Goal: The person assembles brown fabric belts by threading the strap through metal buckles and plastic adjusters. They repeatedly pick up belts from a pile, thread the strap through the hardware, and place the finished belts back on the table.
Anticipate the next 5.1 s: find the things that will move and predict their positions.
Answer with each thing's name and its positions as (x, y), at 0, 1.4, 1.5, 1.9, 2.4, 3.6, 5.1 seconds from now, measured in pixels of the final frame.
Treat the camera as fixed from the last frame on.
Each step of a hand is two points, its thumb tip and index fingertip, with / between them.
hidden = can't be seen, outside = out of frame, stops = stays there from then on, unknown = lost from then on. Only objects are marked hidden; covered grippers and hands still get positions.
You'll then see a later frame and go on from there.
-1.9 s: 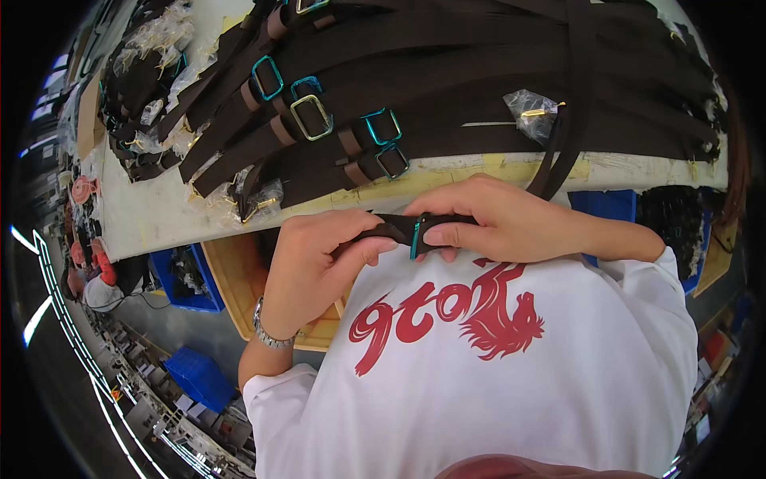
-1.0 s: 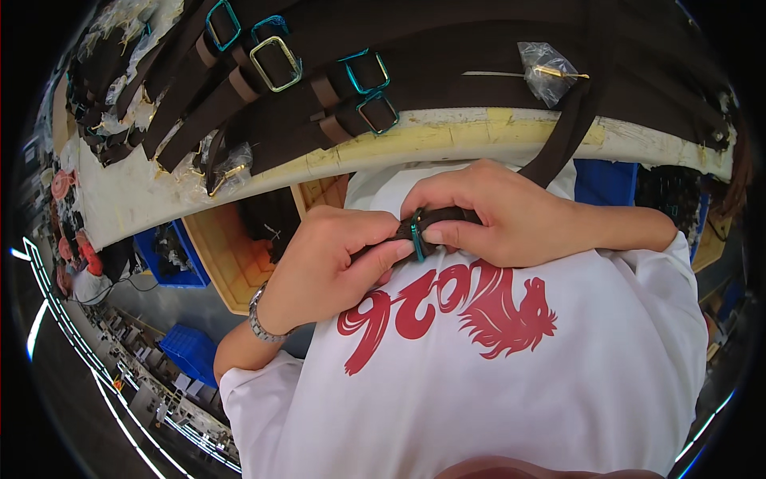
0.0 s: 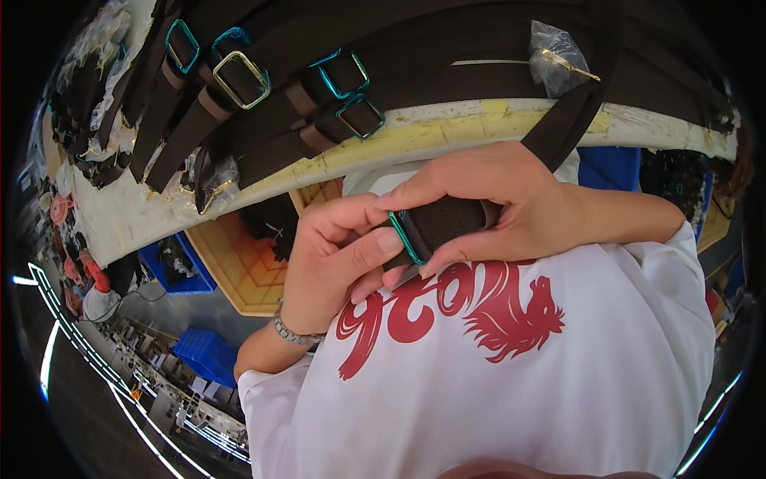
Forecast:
brown belt with teal buckle: (415, 234) (418, 228) (422, 242) (422, 242) (429, 246) (395, 221) (459, 162)
left hand: (395, 232)/(409, 226) (407, 239)/(411, 233) (404, 248)/(417, 242) (399, 246)/(401, 249) (406, 258)/(411, 219) (376, 192)/(385, 181) (436, 141)/(436, 143)
right hand: (435, 261)/(396, 210) (436, 264)/(408, 209) (437, 273)/(409, 217) (439, 274)/(413, 224) (448, 277)/(420, 221) (431, 90)/(350, 99) (449, 86)/(444, 109)

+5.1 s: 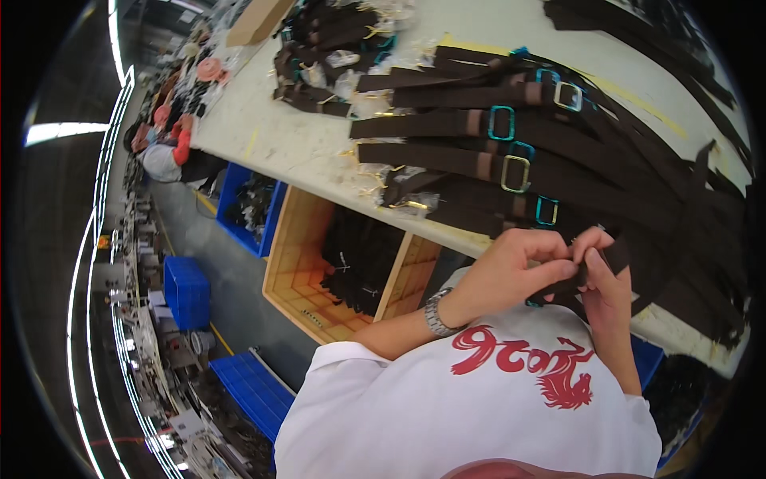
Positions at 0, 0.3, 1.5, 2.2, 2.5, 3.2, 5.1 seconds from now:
brown belt with teal buckle: (572, 287) (569, 273) (562, 287) (550, 302) (536, 324) (522, 298) (519, 327)
left hand: (569, 271)/(565, 274) (572, 287)/(558, 279) (549, 285)/(554, 269) (534, 294)/(538, 283) (502, 311)/(518, 284) (461, 275)/(467, 306) (485, 311)/(504, 289)
right hand: (592, 249)/(579, 259) (581, 250)/(579, 256) (597, 223)/(569, 272) (574, 261)/(544, 277) (523, 308)/(523, 342) (526, 318)/(537, 292) (517, 344)/(527, 355)

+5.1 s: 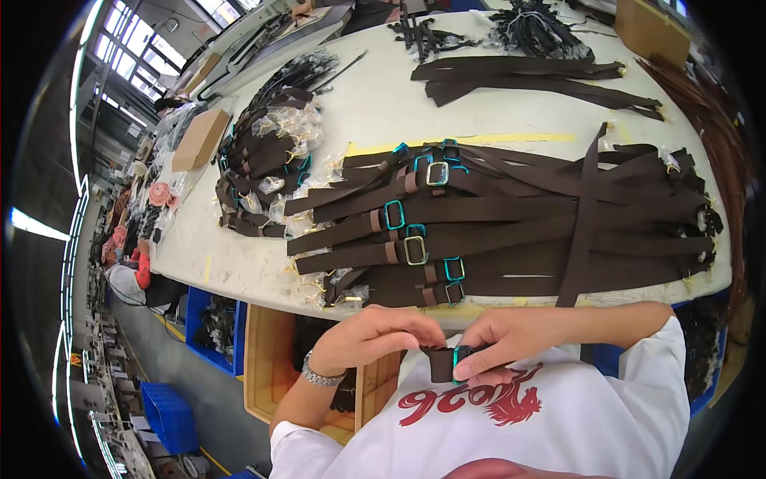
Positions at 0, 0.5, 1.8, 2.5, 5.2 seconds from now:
brown belt with teal buckle: (458, 363) (470, 359) (484, 358) (448, 151) (448, 153)
left hand: (425, 360)/(438, 339) (461, 385)/(454, 347) (451, 358)/(441, 362) (312, 169)/(294, 186) (260, 216)/(261, 219)
right hand: (457, 375)/(477, 383) (464, 360)/(477, 379) (478, 370)/(489, 378) (690, 125)/(699, 140) unknown

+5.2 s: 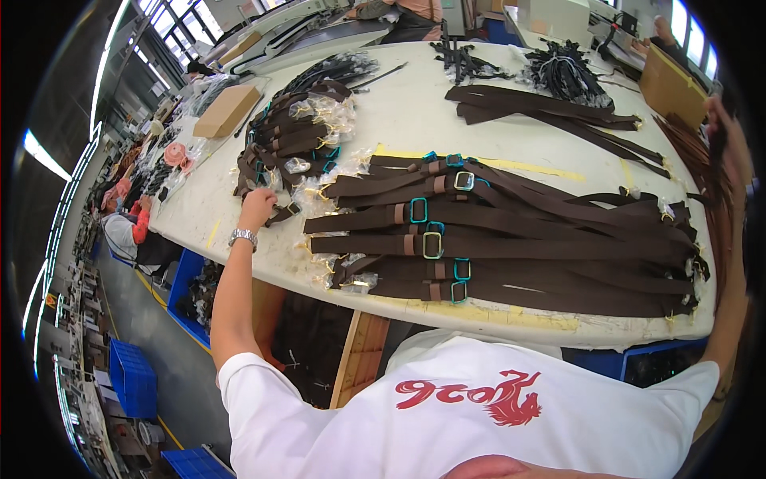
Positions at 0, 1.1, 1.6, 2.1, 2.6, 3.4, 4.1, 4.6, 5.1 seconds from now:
short brown strap with gold buckle: (270, 199) (305, 221) (428, 286) (447, 316) (432, 313) (431, 328) (440, 362) (437, 364) (441, 350)
long brown fabric strap: (718, 144) (593, 230) (573, 241) (561, 252) (549, 268) (544, 283) (545, 306) (551, 310) (567, 289)
left hand: (273, 198)/(273, 201) (304, 215)/(315, 208) (422, 289)/(429, 282) (437, 323)/(446, 316) (442, 335)/(431, 291) (432, 350)/(434, 307) (436, 383)/(444, 344) (432, 386)/(442, 350) (439, 369)/(447, 334)
right hand: (711, 97)/(704, 102) (470, 233)/(467, 261) (447, 283)/(451, 281) (450, 309)/(463, 312) (433, 307)/(445, 309) (455, 326)/(452, 357) (453, 364)/(459, 386) (451, 362)/(452, 385) (458, 352)/(463, 377)

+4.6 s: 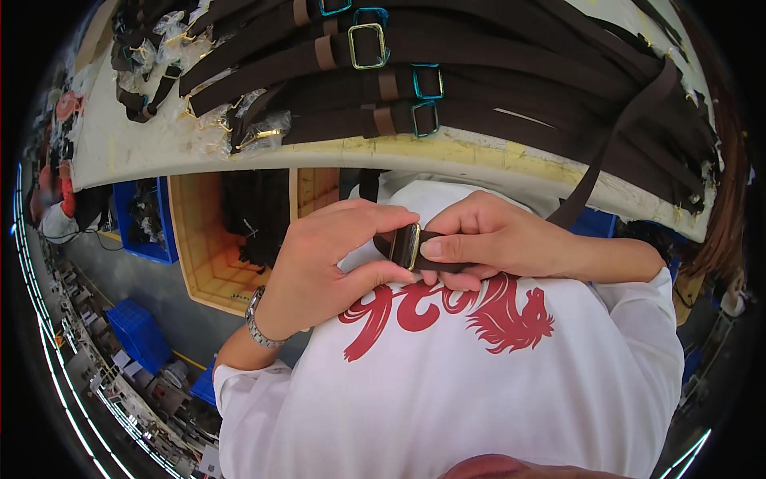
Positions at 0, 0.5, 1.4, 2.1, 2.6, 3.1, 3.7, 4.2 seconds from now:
short brown strap with gold buckle: (403, 245) (407, 224) (562, 335) (429, 185) (408, 218) (400, 215) (395, 218) (413, 246)
long brown fabric strap: (590, 180) (608, 147) hidden (636, 145) (625, 113) (606, 144) (589, 150) (574, 176)
left hand: (401, 279)/(408, 223) (407, 255)/(413, 197) outside/(494, 451) (364, 197)/(372, 171) (309, 219)/(320, 212) (363, 241)/(361, 225) (362, 233)/(361, 221) (393, 261)/(389, 258)
right hand: (425, 248)/(430, 282) (434, 228)/(445, 264) (490, 272)/(568, 182) (458, 232)/(446, 227) (449, 235)/(415, 207) (418, 207)/(408, 219) (420, 219)/(411, 217) (423, 243)/(425, 243)

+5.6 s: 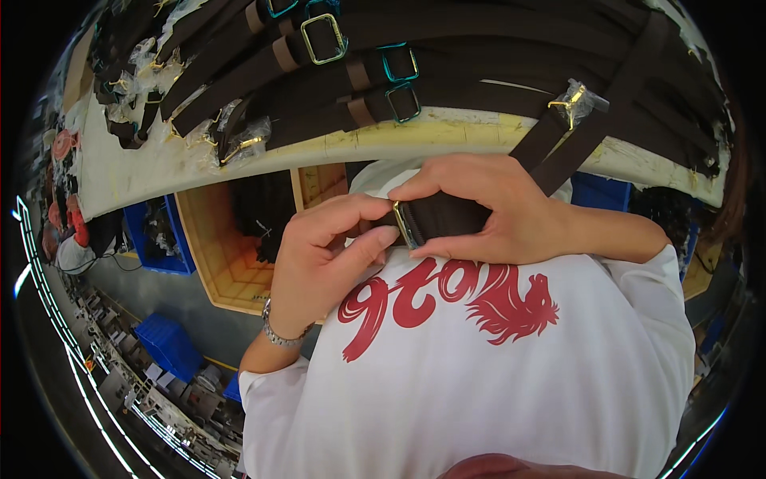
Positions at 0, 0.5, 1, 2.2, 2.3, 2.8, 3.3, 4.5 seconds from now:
short brown strap with gold buckle: (413, 224) (416, 223) (434, 229) (433, 92) (433, 39) (557, 42) (477, 61) (501, 82)
long brown fabric strap: (574, 153) (573, 155) (593, 152) (563, 174) (557, 156) (667, 134) (610, 145) (607, 145)
left hand: (390, 238)/(393, 218) (388, 217)/(382, 197) (422, 226)/(423, 207) (421, 138)/(436, 130) (409, 127)/(417, 111) (448, 155)/(446, 140) (428, 130)/(440, 117) (453, 150)/(455, 126)
right hand: (427, 257)/(407, 201) (427, 255)/(412, 201) (441, 259)/(427, 200) (482, 51)/outside (478, 39)/outside (545, 21)/outside (434, 87)/(401, 113) (489, 50)/(453, 96)

